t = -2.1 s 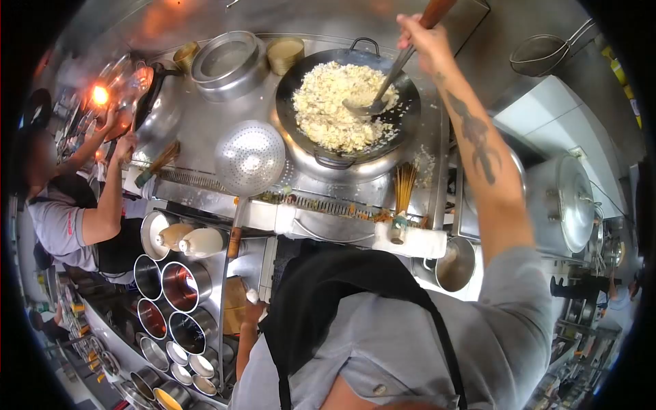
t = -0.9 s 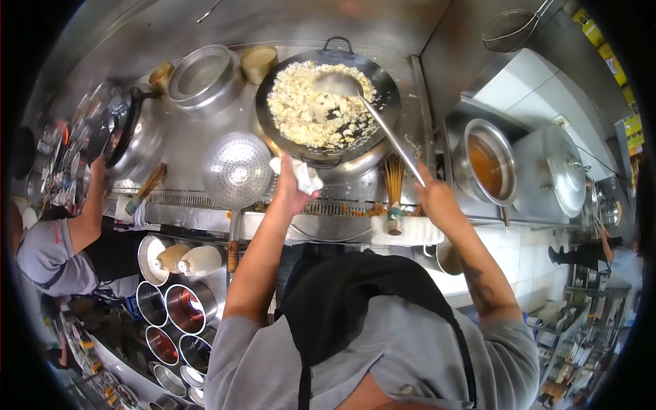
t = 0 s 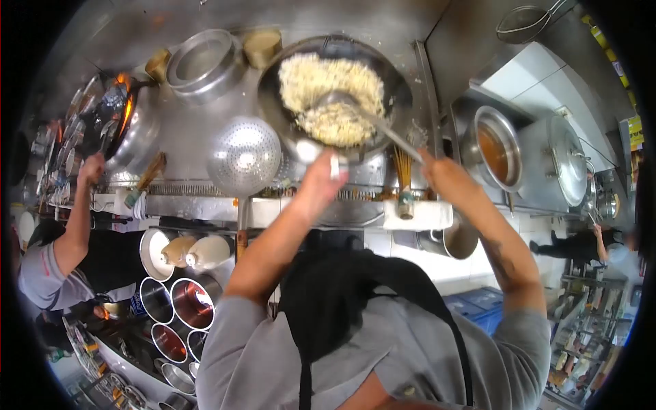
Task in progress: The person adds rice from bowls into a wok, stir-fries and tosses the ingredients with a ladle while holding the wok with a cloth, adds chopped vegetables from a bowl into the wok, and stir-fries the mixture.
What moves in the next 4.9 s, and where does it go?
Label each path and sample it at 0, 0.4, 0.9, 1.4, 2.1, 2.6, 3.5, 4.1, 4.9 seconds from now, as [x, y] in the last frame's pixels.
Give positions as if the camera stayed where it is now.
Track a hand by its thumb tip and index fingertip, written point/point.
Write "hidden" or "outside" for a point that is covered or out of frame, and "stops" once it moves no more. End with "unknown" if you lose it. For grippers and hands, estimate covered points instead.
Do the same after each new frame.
black wok: [334, 97] [339, 112] [341, 112] [335, 85] [335, 117] [343, 101] [337, 111] [333, 87] [330, 118]
long steel ladle with wooden handle: [387, 131] [404, 146] [409, 154] [438, 122] [392, 122] [403, 137] [413, 142] [454, 70] [392, 136]
white cloth: [320, 158] [324, 166] [326, 171] [317, 145] [331, 180] [326, 161] [324, 171] [312, 143] [329, 182]
left hand: [333, 150]/[335, 154] [335, 155]/[338, 155] [342, 159]/[344, 159] [326, 138]/[328, 139] [345, 162]/[347, 163] [340, 166]/[344, 164] [342, 162]/[341, 165] [322, 140]/[323, 141] [340, 163]/[342, 163]
right hand: [429, 170]/[424, 148] [448, 182]/[442, 161] [468, 191]/[458, 165] [475, 158]/[474, 143] [434, 156]/[431, 137] [442, 172]/[435, 153] [465, 187]/[459, 165] [469, 128]/[468, 110] [438, 171]/[434, 153]

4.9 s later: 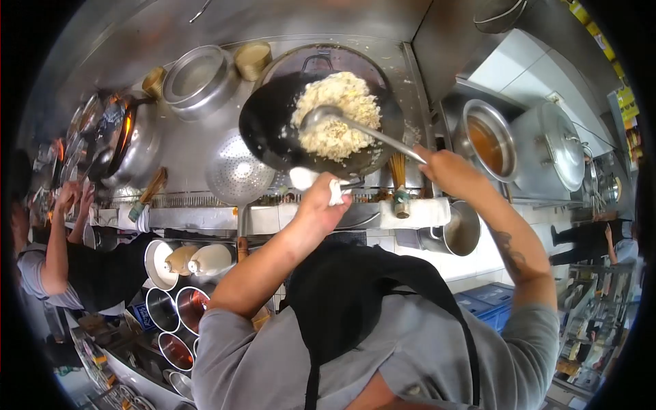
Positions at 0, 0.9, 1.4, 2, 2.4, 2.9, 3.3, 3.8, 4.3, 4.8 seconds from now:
black wok: [320, 124] [326, 108] [325, 127] [322, 95] stops
long steel ladle with wooden handle: [377, 135] [386, 142] [390, 107] [367, 58] [342, 38] [332, 59] [339, 45] [350, 31] [301, 39] [323, 44]
white cloth: [320, 184] [308, 168] [313, 196] [299, 162] [277, 315] [336, 335] [306, 322] [280, 295] [303, 169] [307, 151]
left hand: [329, 166]/[331, 166] [331, 178]/[332, 174] [322, 189]/[325, 190] [303, 150]/[307, 154] [288, 311]/[287, 311] [341, 328]/[334, 333] [317, 319]/[305, 327] [294, 290]/[283, 288] [291, 154]/[312, 158] [318, 141]/[321, 143]
right hand: [425, 166]/[420, 149] [436, 181]/[432, 161] [427, 162]/[429, 142] [412, 18]/[413, 27] outside outside/[311, 0] outside outside [267, 3]/[280, 6] outside

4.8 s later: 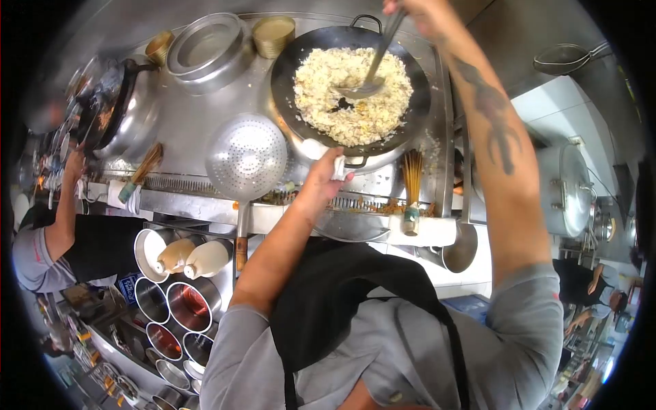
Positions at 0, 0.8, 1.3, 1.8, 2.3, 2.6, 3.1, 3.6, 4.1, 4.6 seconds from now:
black wok: [351, 92] [349, 108] [349, 122] [351, 89] stops
long steel ladle with wooden handle: [382, 47] [390, 82] [406, 80] [465, 50] [356, 43] [339, 56] [391, 59] [444, 70] [367, 71] [370, 29]
white cloth: [328, 159] [329, 175] [327, 182] [323, 153] stops
left hand: [342, 150]/[345, 152] [343, 181]/[346, 178] [344, 174]/[345, 172] [335, 149]/[337, 150] stops
right hand: outside outside/[442, 4] outside outside/[545, 2] outside/[356, 1] [317, 12]/[331, 19] outside/[399, 12] [460, 22]/[458, 29] [372, 9]/[376, 22] outside

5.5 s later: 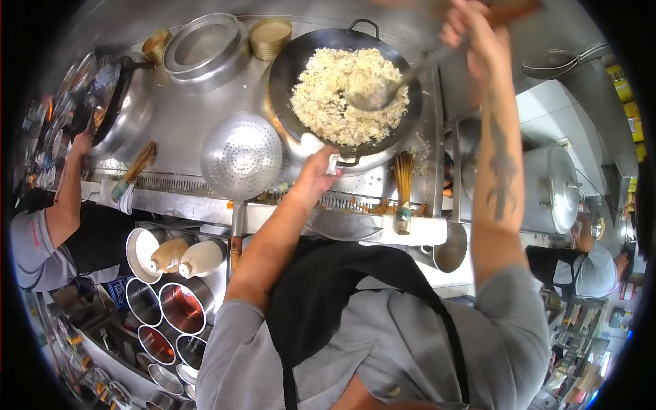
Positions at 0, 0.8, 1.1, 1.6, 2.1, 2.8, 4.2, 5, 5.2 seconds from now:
black wok: [345, 92] [359, 116] [357, 121] [353, 128] [345, 96] [345, 96] [360, 125] [346, 96] [344, 94]
long steel ladle with wooden handle: [425, 64] [400, 84] [419, 79] [472, 69] [415, 31] [377, 76] [412, 78] [380, 58] [401, 36]
white cloth: [323, 153] [323, 178] [319, 183] [313, 192] [296, 181] [319, 164] [320, 173] [312, 164] [278, 206]
left hand: [336, 148]/[336, 149] [338, 183]/[339, 179] unknown
right hand: [449, 9]/[446, 20] outside/[457, 9] unknown

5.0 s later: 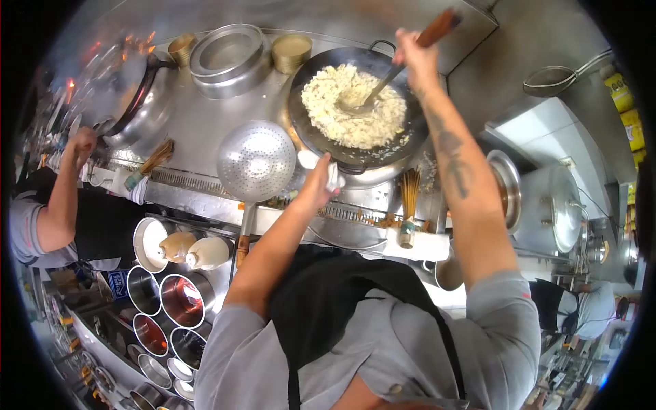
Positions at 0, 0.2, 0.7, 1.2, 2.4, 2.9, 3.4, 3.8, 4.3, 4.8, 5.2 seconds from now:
long steel ladle with wooden handle: [391, 75] [409, 56] [374, 65] [417, 103] [354, 79] [423, 84] [371, 182] [387, 271] [371, 282] [371, 282] [369, 208]
white cloth: [324, 171] [288, 209] [287, 220] [291, 219] [275, 221] stops
left hand: [330, 159]/[335, 166] [298, 202]/[298, 199] [294, 222]/[270, 211] [295, 223]/[272, 208] [364, 179]/[363, 176] [367, 176]/[367, 171] [298, 300]/[291, 292] outside outside outside outside
right hand: [415, 23]/[418, 34] [426, 4]/[429, 19] [365, 23]/[373, 31] [440, 55]/[443, 65] [347, 25]/[356, 35] [425, 35]/[427, 47] [389, 196]/[391, 185] [332, 282]/[324, 277] [307, 339]/[297, 335] [323, 352]/[314, 347] [386, 184]/[379, 171]

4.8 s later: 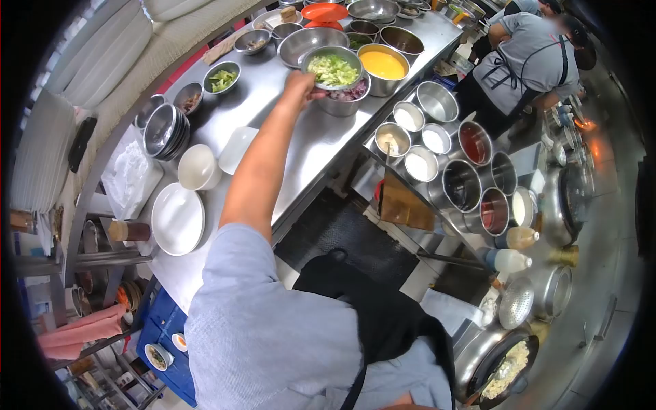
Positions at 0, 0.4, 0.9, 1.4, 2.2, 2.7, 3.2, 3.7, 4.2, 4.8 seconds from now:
long steel ladle with wooden handle: [497, 377] [509, 377] [503, 389] [507, 407] [515, 405] [492, 397] [488, 387] [491, 387] outside outside
steel vegetable bowl: [332, 70] [323, 106] [496, 240] [543, 342] [527, 368] [538, 311] [370, 149] hidden hidden hidden
left hand: [316, 78]/[319, 77] [309, 123]/[308, 123] [500, 264]/[498, 259] [548, 346]/[547, 345] [526, 365]/[529, 365] [540, 318]/[539, 316] [378, 179]/[374, 176] [398, 193]/[396, 194] [484, 319]/[494, 310] [490, 317]/[498, 314]
right hand: [425, 322]/[429, 314] [504, 385]/[509, 382] [491, 392]/[490, 386] outside [495, 407]/[496, 404] [468, 403]/[473, 403] [462, 393]/[464, 393] [465, 393]/[465, 396] outside outside

